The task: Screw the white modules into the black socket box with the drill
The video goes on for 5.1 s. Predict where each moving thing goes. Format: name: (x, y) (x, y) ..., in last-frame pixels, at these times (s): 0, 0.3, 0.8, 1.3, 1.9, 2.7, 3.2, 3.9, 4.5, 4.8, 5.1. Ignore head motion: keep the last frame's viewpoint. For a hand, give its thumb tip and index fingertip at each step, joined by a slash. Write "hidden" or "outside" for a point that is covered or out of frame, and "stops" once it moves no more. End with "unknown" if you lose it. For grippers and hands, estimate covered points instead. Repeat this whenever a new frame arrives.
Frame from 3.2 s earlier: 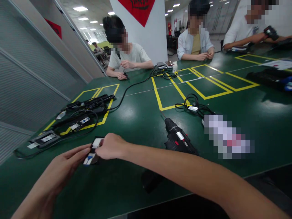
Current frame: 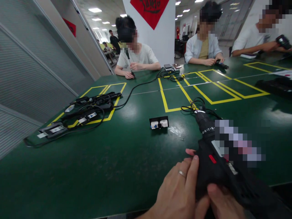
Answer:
black cordless drill: (220, 164) (231, 153) (217, 148) (211, 161) (208, 154) (207, 152) (206, 153) (205, 155) stops
left hand: (187, 197)/(177, 159) outside/(196, 179) outside/(180, 179) (139, 138)/(134, 118) (137, 131)/(138, 119) (138, 130)/(138, 119) stops
right hand: (183, 176)/(173, 163) (200, 156)/(185, 145) (193, 154)/(180, 145) (191, 166)/(178, 162) (189, 162)/(177, 159) (189, 159)/(179, 156) (187, 161)/(176, 157) (187, 162)/(177, 158) (189, 164)/(178, 157) (188, 164)/(176, 163) (188, 164)/(177, 164)

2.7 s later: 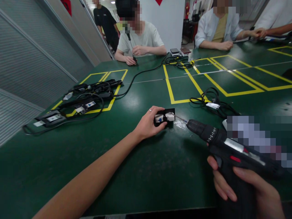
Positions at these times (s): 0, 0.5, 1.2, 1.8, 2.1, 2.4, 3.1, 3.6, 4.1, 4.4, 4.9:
black cordless drill: (236, 159) (234, 161) (233, 163) (233, 163) (232, 165) (232, 164) (234, 166) (235, 163) (238, 170) (236, 171) (234, 171)
left hand: (144, 124)/(144, 111) (144, 123)/(144, 111) (144, 122)/(144, 111) (144, 121)/(144, 111) (144, 122)/(144, 111) (144, 122)/(144, 111) (146, 125)/(145, 112) (147, 131)/(145, 112) (140, 126)/(147, 116) (137, 124)/(146, 115) (137, 123)/(146, 115)
right hand: (212, 167)/(198, 161) (208, 169)/(193, 162) (209, 171)/(194, 164) (212, 173)/(196, 163) (210, 173)/(193, 169) (210, 174)/(195, 172) (209, 176)/(187, 163) (211, 174)/(193, 162) (212, 175)/(193, 167) (211, 176)/(192, 172) (211, 177)/(191, 176)

